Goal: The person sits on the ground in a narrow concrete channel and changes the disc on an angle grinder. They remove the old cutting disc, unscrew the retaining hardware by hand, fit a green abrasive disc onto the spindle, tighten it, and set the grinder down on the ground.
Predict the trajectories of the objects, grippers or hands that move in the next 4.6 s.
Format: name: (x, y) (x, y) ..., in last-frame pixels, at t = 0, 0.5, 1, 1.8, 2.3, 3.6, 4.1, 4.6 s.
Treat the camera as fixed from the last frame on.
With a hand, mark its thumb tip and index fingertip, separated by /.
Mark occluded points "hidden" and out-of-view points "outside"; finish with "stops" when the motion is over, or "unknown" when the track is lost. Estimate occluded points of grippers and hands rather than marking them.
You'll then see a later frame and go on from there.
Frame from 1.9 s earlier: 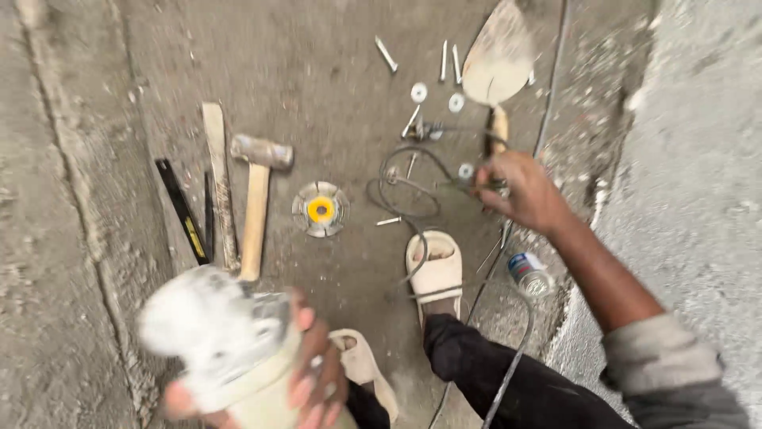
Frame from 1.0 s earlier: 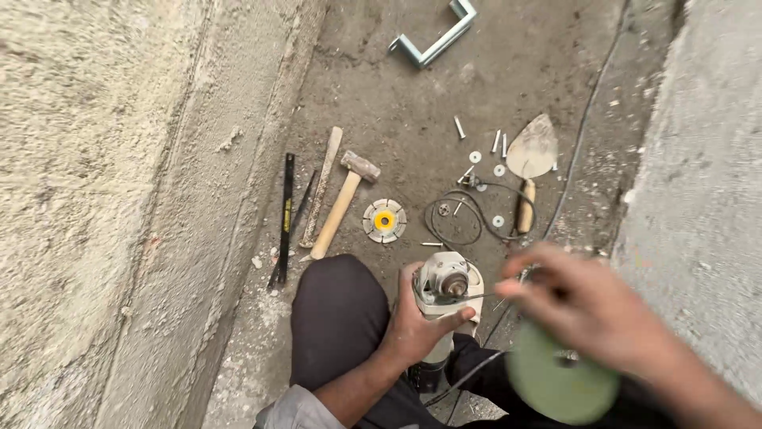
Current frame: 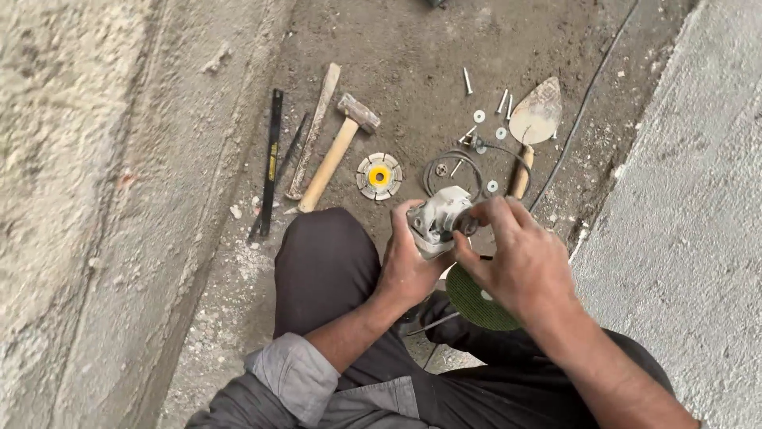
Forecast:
white angle grinder: (429, 244) (430, 272) (429, 278) (428, 284) (428, 289) (400, 302) (396, 306) (433, 304)
green abrasive disc: (486, 294) (517, 289) (494, 290) (457, 236) (448, 219) (361, 230) (362, 232) (411, 227)
left hand: (463, 249)/(421, 201) (465, 254)/(417, 206) (467, 258)/(432, 210) (453, 241)/(431, 210) (466, 261)/(432, 205) (406, 262)/(393, 243) (405, 267)/(391, 245) (445, 264)/(415, 230)
right hand: (455, 244)/(474, 215) (489, 221)/(477, 207) (465, 232)/(477, 219) (469, 224)/(462, 210) (467, 210)/(469, 191) (464, 164)/(454, 151) (450, 168)/(459, 150) (491, 183)/(494, 175)

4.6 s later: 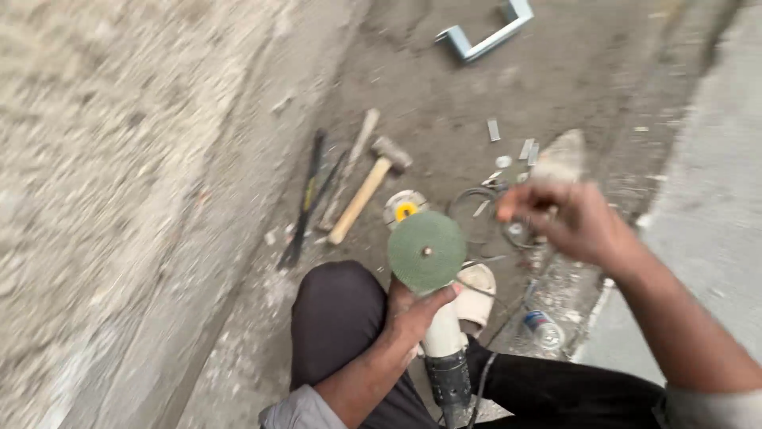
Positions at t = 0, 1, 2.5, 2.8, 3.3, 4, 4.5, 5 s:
white angle grinder: (442, 328) (466, 317) (460, 315) stops
green abrasive disc: (426, 251) (465, 237) (455, 237) stops
left hand: (456, 290)/(429, 255) (489, 281)/(469, 241) (479, 283)/(469, 242) (484, 284)/(470, 245) (485, 283)/(472, 241) (481, 275)/(467, 238) (481, 278)/(468, 240) (484, 283)/(472, 241)
right hand: (505, 217)/(508, 210) (487, 241)/(488, 229) (461, 259)/(476, 242) (457, 258)/(472, 237) (458, 263)/(486, 221) (459, 256)/(483, 220) (457, 250)/(484, 207) (455, 256)/(492, 206)

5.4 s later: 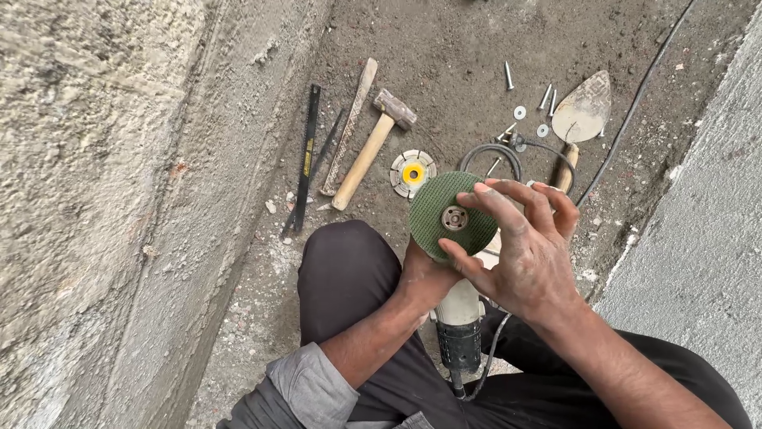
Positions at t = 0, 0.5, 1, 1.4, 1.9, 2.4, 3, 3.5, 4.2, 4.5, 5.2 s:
right hand: (443, 250)/(482, 187) (449, 243)/(468, 195) (443, 238)/(472, 186) (444, 244)/(465, 199) (444, 240)/(474, 197) (448, 239)/(484, 204) (443, 239)/(473, 204) (439, 240)/(474, 204) (443, 247)/(473, 205) (444, 239)/(475, 202) (445, 240)/(481, 205)

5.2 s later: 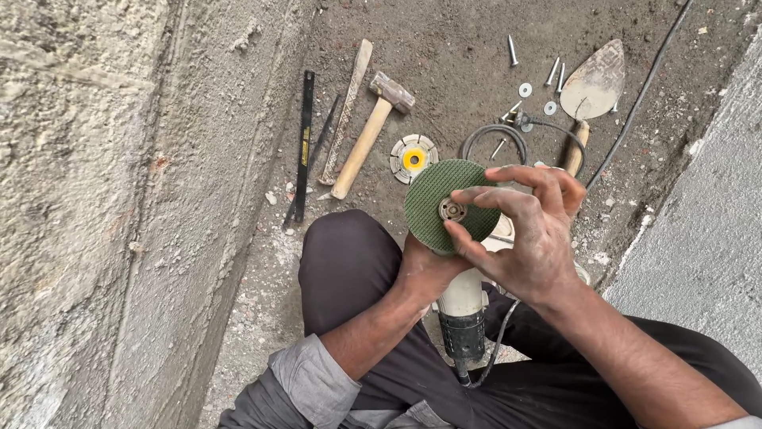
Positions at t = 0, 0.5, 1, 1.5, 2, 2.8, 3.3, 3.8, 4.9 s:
right hand: (447, 229)/(483, 192) (443, 235)/(479, 190) (446, 229)/(480, 190) (448, 231)/(477, 192) (448, 230)/(477, 197) (444, 228)/(470, 191) (437, 239)/(472, 196) (447, 234)/(478, 200) (439, 245)/(458, 197)

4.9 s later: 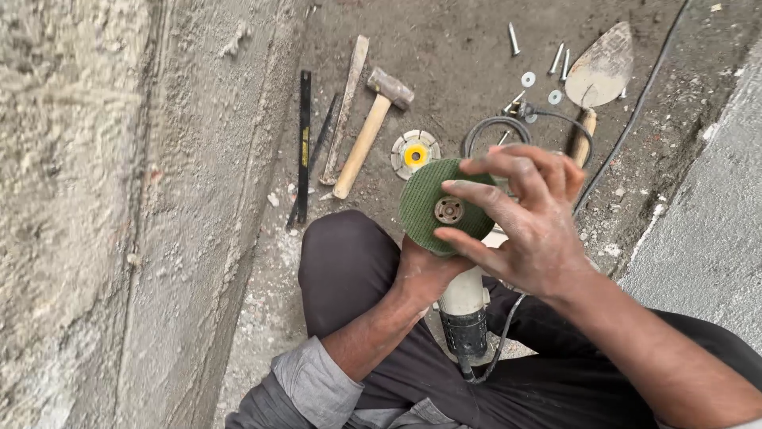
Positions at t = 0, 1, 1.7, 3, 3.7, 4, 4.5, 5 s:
right hand: (438, 239)/(456, 190) (447, 238)/(450, 211) (441, 243)/(461, 195) (461, 246)/(461, 223) (441, 240)/(463, 208) (444, 238)/(450, 208) (442, 238)/(454, 207) (436, 239)/(461, 208)

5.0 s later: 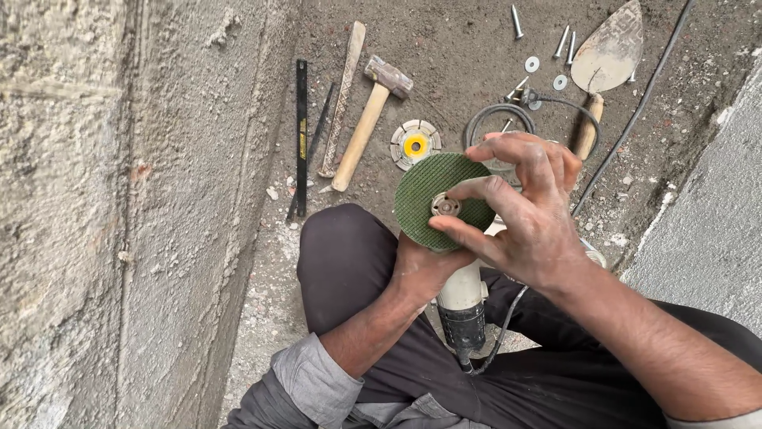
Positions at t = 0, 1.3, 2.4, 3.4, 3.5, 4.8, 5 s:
white angle grinder: (458, 286) (430, 285) (431, 307) stops
green abrasive disc: (445, 203) (394, 207) (407, 216) (401, 216) (400, 213) (408, 224) (404, 219)
round metal lock nut with holes: (445, 206) (394, 209) hidden (395, 224) (390, 218) (402, 233) (393, 223)
left hand: (482, 249)/(465, 206) (405, 263)/(407, 231) (412, 271)/(398, 209) (406, 274)/(393, 210) (406, 270)/(392, 209) (410, 278)/(396, 211) (410, 273)/(392, 216)
right hand: (435, 233)/(460, 201) (417, 321)/(437, 256) (447, 257)/(397, 213) (431, 227)/(438, 199) (403, 239)/(442, 213) (424, 248)/(447, 209) (397, 248)/(448, 223)

